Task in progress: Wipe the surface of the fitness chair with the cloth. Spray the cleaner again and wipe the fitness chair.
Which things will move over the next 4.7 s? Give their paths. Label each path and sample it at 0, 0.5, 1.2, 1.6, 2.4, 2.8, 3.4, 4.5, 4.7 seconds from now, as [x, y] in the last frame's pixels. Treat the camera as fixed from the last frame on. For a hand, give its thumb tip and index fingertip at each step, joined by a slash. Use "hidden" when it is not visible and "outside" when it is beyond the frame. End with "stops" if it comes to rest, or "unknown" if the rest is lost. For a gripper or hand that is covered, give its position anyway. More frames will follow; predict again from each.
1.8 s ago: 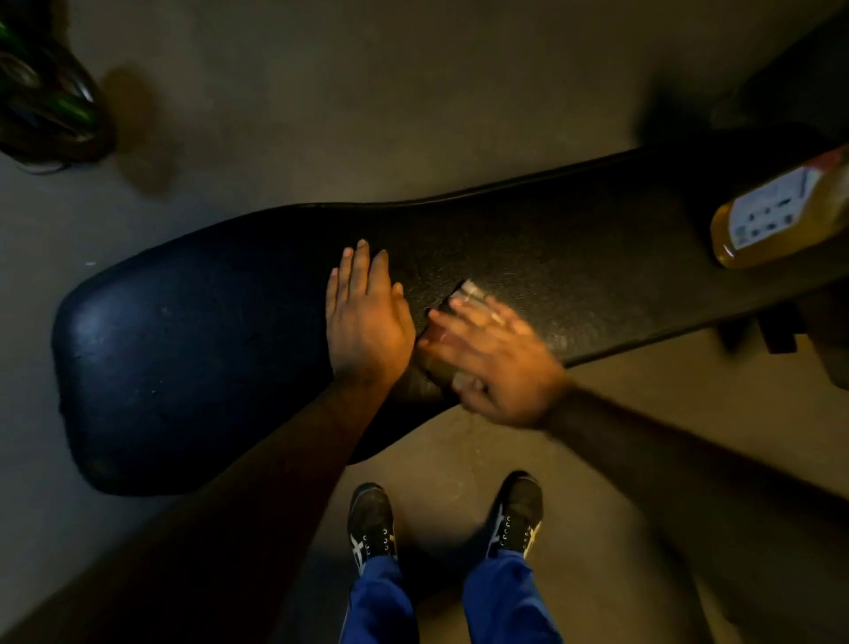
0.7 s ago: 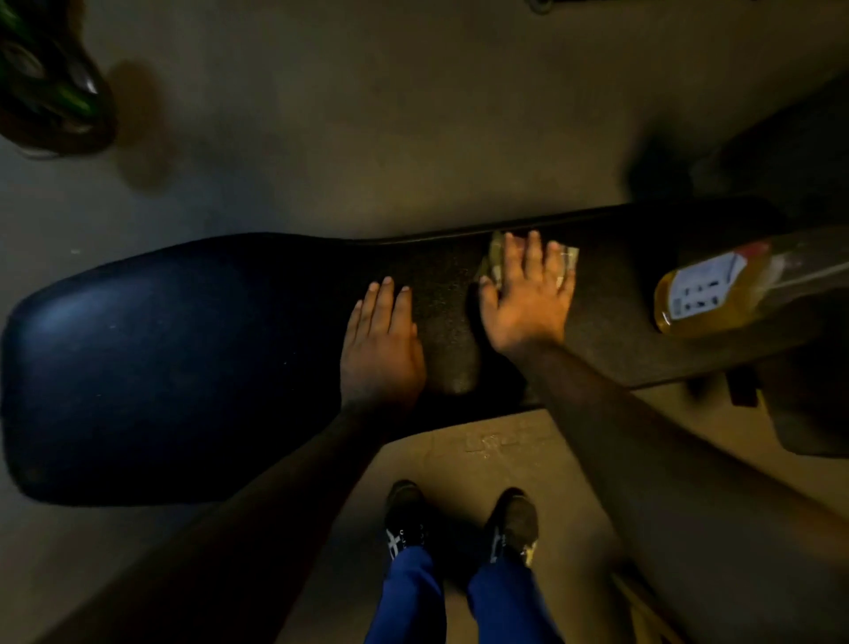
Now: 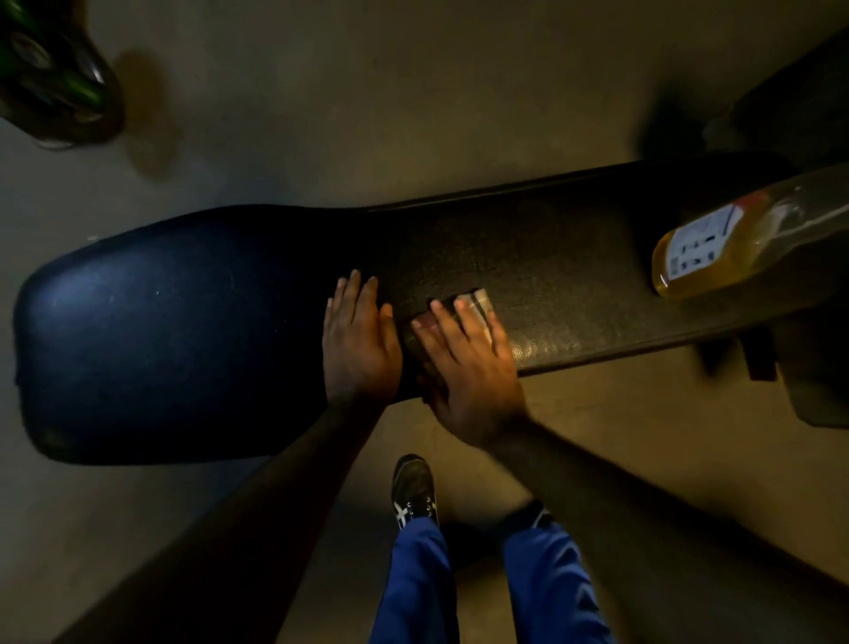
plaid cloth: [451, 335] [457, 306] [454, 316] stops
spray cleaner bottle with blue nozzle: [759, 230] [759, 230] [759, 230] [740, 209] [653, 252] [626, 311] [685, 328] [769, 328] [792, 349]
left hand: [381, 306]/[367, 276] [397, 313]/[376, 280] [702, 288]/[652, 241] [708, 257]/[661, 215] [563, 258]/[520, 222] [564, 266]/[518, 229] [630, 256]/[592, 223] [716, 256]/[686, 210] [719, 253]/[689, 209]
right hand: [422, 380]/[419, 321] [429, 342]/[431, 286] [838, 254]/outside outside [631, 155]/[647, 169] [581, 204]/[591, 210] [666, 209]/[674, 219] [831, 198]/[845, 214] outside

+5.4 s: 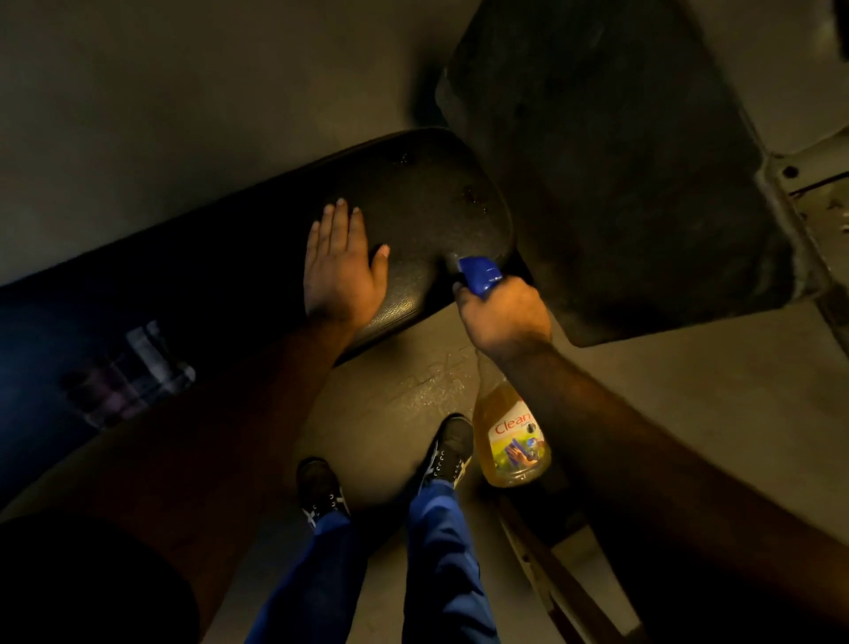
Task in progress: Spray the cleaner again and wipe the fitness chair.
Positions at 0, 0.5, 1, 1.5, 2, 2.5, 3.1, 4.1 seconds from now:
plaid cloth: [129, 378] [129, 378] [129, 378] [129, 378] [123, 374] [91, 392] outside outside
spray cleaner bottle with blue nozzle: [501, 385] [415, 354] [393, 451] [302, 421] [291, 498] [136, 516] outside outside
left hand: [381, 245]/[351, 209] [295, 292]/[254, 252] [258, 312]/[227, 270] [195, 349]/[155, 312] [169, 380]/[136, 332] [132, 458]/[123, 404] outside outside
right hand: [456, 283]/[477, 297] [374, 251]/[396, 262] [345, 354]/[363, 358] [249, 322]/[271, 327] [240, 403]/[274, 401] [112, 432]/[97, 430] outside outside

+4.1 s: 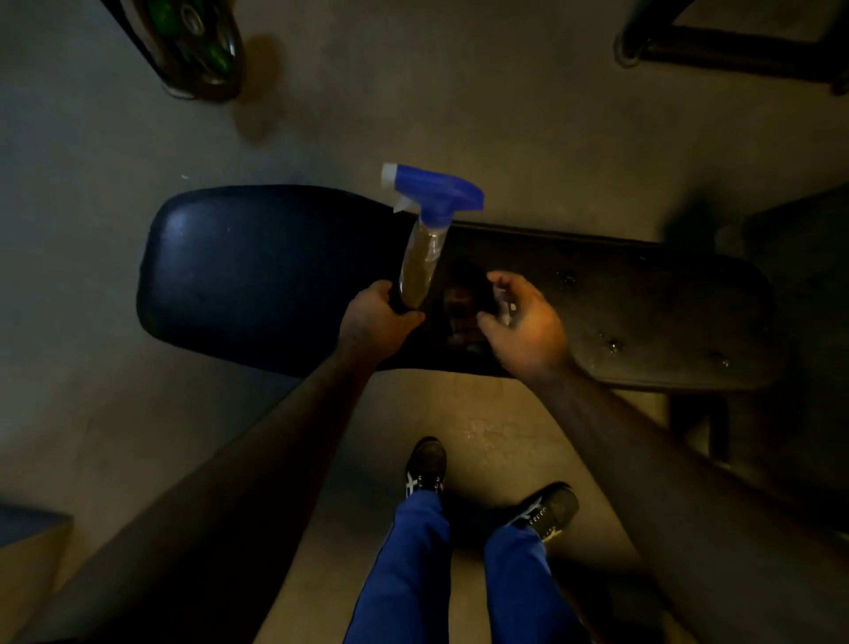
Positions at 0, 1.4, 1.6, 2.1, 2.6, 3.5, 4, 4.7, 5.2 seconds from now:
plaid cloth: [478, 308] [535, 333] [563, 308] [558, 265] [573, 277] [640, 312] [621, 255] [673, 301] [656, 347]
left hand: [419, 309]/[399, 287] [480, 304]/[477, 283] [486, 296]/[486, 272] [498, 291]/[491, 266] [522, 299]/[508, 271] [560, 297]/[553, 268] [559, 297]/[552, 267] [590, 318]/[583, 286] [618, 284]/[611, 260]
right hand: [479, 309]/[491, 272] [518, 370]/[502, 330] [528, 320]/[538, 280] [541, 279]/[532, 245] [543, 296]/[546, 255] [610, 319]/[624, 287] [600, 275]/[592, 243] [636, 311]/[646, 276] [625, 369]/[620, 330]

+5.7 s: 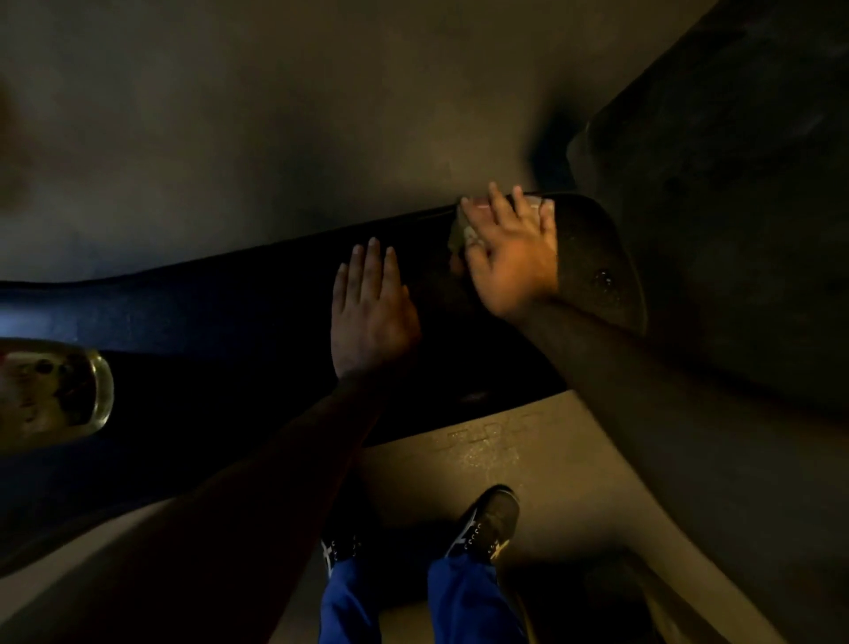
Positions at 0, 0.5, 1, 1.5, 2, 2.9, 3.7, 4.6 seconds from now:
plaid cloth: [497, 228] [480, 249] [521, 260] [601, 308] [579, 316] [568, 268] [497, 276] [422, 343]
left hand: [401, 290]/[383, 255] [431, 291]/[413, 255] [458, 285]/[434, 253] [491, 287]/[471, 250] [508, 272]/[487, 234] [495, 269]/[482, 238] [351, 313]/[323, 276] [328, 311]/[323, 281]
right hand: [472, 245]/[469, 206] [472, 294]/[447, 245] [488, 297]/[473, 247] [579, 332]/[573, 276] [550, 362]/[529, 316] [552, 310]/[527, 262] [448, 306]/[464, 249] [374, 367]/[385, 313]

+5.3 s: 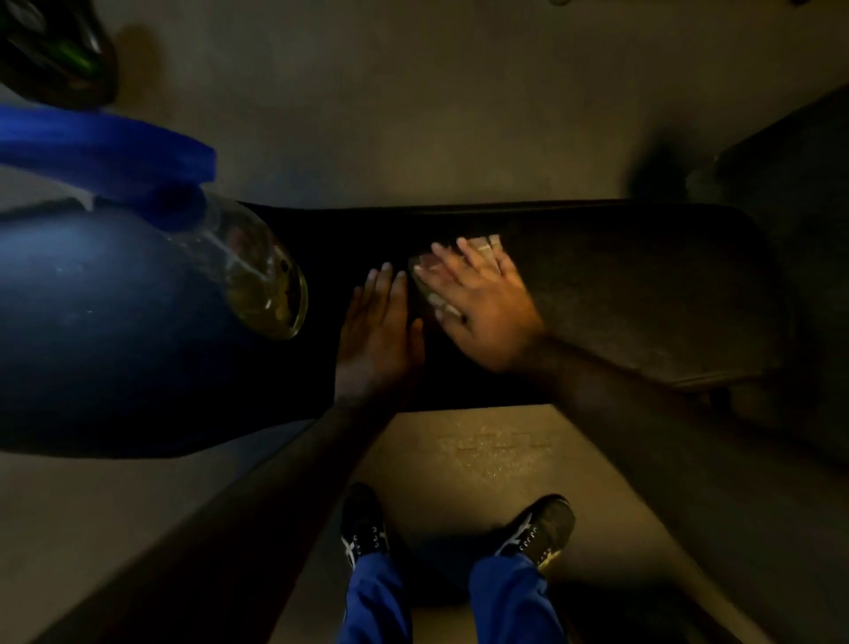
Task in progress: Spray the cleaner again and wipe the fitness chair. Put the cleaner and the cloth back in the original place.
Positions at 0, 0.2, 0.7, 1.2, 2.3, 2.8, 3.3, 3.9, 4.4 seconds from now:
plaid cloth: [458, 274] [488, 233] [448, 290] [378, 323] [324, 297] [325, 413] outside hidden outside
spray cleaner bottle with blue nozzle: [219, 239] [219, 239] [219, 239] [219, 239] [31, 227] [96, 270] hidden hidden outside
left hand: [410, 315]/[390, 274] [394, 327]/[372, 285] [360, 345]/[353, 300] [290, 375]/[284, 378] [150, 316]/[112, 278] [194, 352]/[160, 306] outside unknown
right hand: [441, 311]/[423, 262] [453, 250]/[459, 205] [437, 320]/[422, 270] [338, 355]/[344, 293] [259, 348]/[299, 268] [308, 441]/[299, 406] outside unknown

